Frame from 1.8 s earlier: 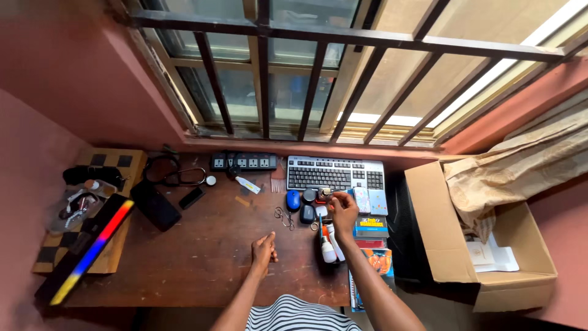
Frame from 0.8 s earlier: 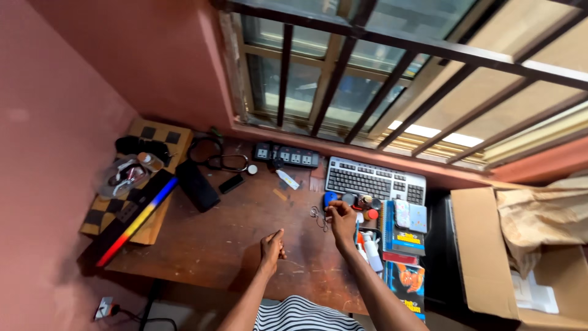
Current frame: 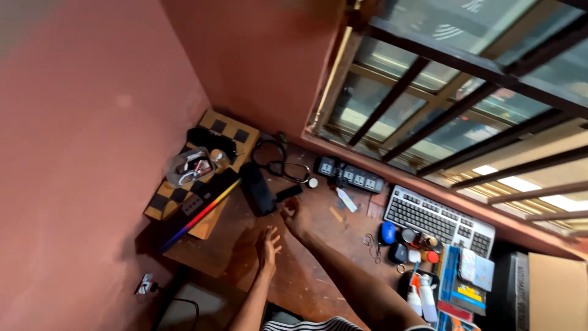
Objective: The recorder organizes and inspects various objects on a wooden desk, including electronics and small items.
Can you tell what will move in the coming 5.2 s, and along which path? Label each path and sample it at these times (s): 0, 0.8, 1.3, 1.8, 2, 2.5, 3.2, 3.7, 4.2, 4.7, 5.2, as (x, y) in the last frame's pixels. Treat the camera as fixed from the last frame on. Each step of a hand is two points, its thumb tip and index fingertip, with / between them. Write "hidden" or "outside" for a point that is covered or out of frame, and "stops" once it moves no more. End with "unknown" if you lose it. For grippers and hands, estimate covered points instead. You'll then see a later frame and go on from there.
black rectangular power bank: (257, 189) (256, 178) (277, 195) (332, 255) (346, 280) (364, 291) (384, 298) (386, 299) (386, 296) stops
left hand: (269, 229)/(266, 224) (252, 218)/(256, 217) (264, 220)/(262, 218) (301, 244)/(297, 235) (318, 263)/(320, 256) (359, 288)/(352, 273) (386, 318)/(379, 307) (384, 319)/(381, 312) (385, 321)/(381, 312) (385, 320)/(380, 311) (382, 316)/(378, 307)
right hand: (281, 209)/(286, 201) (255, 196)/(268, 184) (281, 216)/(290, 199) (351, 292)/(356, 265) (365, 324)/(372, 294) outside/(396, 326) outside outside outside outside outside

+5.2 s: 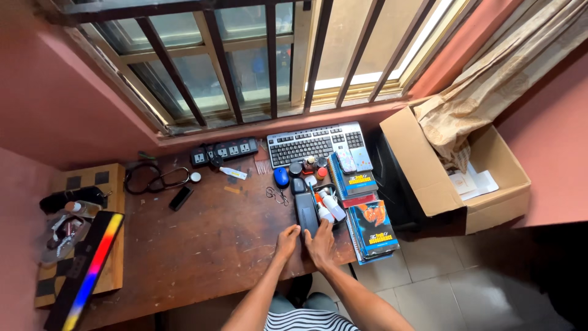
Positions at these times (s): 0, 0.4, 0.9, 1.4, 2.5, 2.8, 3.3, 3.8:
small white tube: (233, 173) (233, 173) (233, 173) (233, 173) (232, 167) (231, 170) (241, 175) (267, 200)
left hand: (299, 226)/(297, 223) (276, 225)/(278, 222) (259, 227)/(261, 225) (234, 215)/(238, 214) (201, 186)/(207, 186) (200, 188)/(206, 188) (215, 196)/(220, 195) (250, 214)/(255, 212)
right hand: (306, 230)/(322, 220) (305, 223)/(315, 213) (279, 221)/(283, 213) (247, 204)/(249, 201) (228, 166)/(229, 159) (232, 168)/(234, 168) (239, 178)/(241, 177) (266, 205)/(267, 203)

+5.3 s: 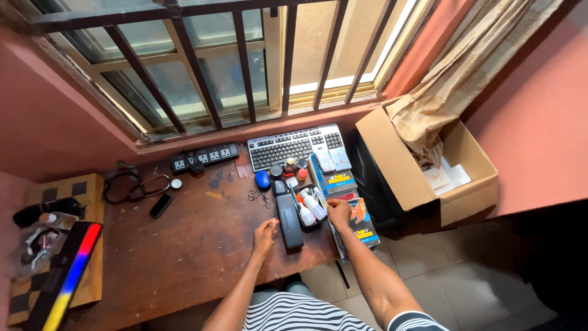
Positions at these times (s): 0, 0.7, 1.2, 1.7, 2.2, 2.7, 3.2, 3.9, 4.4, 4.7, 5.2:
left hand: (273, 221)/(276, 218) (274, 222)/(276, 218) (274, 225)/(276, 223) (270, 232)/(272, 229) (265, 232)/(268, 230) (249, 232)/(254, 230) (213, 231)/(221, 230) (147, 221)/(153, 221) (138, 222)/(149, 222) (138, 223)/(148, 221) (149, 221)/(157, 222)
right hand: (328, 205)/(327, 201) (330, 207)/(329, 204) (331, 207)/(331, 204) (329, 208)/(328, 203) (325, 202)/(322, 201) (290, 201)/(285, 206) (231, 212)/(231, 220) (152, 209)/(147, 201) (150, 202)/(134, 192) (151, 199)/(135, 192) (139, 209)/(141, 197)

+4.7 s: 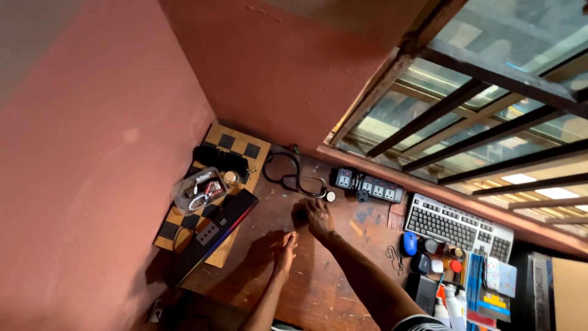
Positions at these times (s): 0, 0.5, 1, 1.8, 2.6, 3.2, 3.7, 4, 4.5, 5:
small flat black device: (302, 210) (310, 225) (370, 267) outside outside outside stops
left hand: (292, 234)/(294, 230) (303, 241)/(301, 238) (353, 275)/(355, 275) (417, 313)/(415, 308) (412, 319)/(410, 315) (411, 320)/(409, 315) (410, 318)/(409, 316) (389, 311)/(389, 315) (330, 281)/(334, 283) (288, 246)/(293, 245)
right hand: (314, 219)/(305, 203) (313, 236)/(319, 224) (381, 290)/(390, 283) outside outside outside (478, 330)/(474, 327) (437, 315)/(435, 317) (356, 270)/(356, 273) (306, 207)/(305, 201)

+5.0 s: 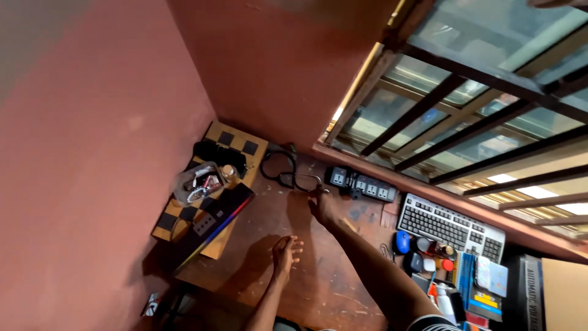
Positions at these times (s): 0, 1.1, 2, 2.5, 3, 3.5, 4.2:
black stethoscope: (289, 172) (292, 167) (351, 214) (420, 234) (445, 236) (431, 235) (435, 240)
left hand: (291, 237)/(296, 237) (285, 230)/(289, 229) (365, 253)/(368, 251) (414, 274)/(414, 270) (413, 270)/(410, 266) (415, 266)/(413, 263) (407, 270)/(405, 267)
right hand: (309, 199)/(309, 194) (315, 186)/(310, 181) (401, 258)/(400, 253) (481, 291)/(481, 280) (501, 270)/(499, 268) (481, 266)/(476, 262) (486, 273)/(480, 257)

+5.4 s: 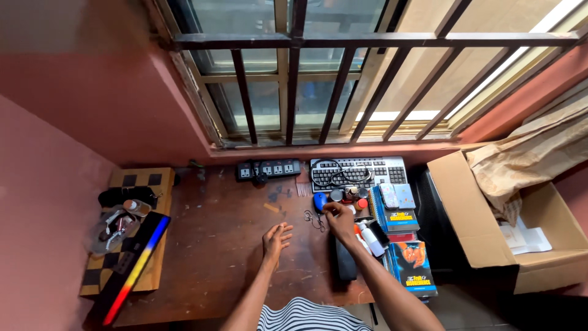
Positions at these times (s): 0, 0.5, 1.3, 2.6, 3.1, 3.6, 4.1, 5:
red perfume bottle with gold cap: (350, 193) (350, 193) (350, 193) (342, 189) (338, 185) (275, 185) (226, 180) (214, 154)
left hand: (281, 224)/(287, 223) (276, 225)/(282, 225) (282, 220)/(288, 219) (283, 218)/(288, 219) (280, 219)/(286, 219) (244, 219)/(251, 216) (209, 221)/(218, 217) (196, 217)/(208, 215)
right hand: (327, 211)/(324, 206) (318, 220)/(315, 217) (332, 205)/(331, 202) (347, 195)/(343, 183) (336, 188)/(340, 176) (270, 191)/(273, 176) (219, 183)/(217, 173) (210, 152)/(211, 149)

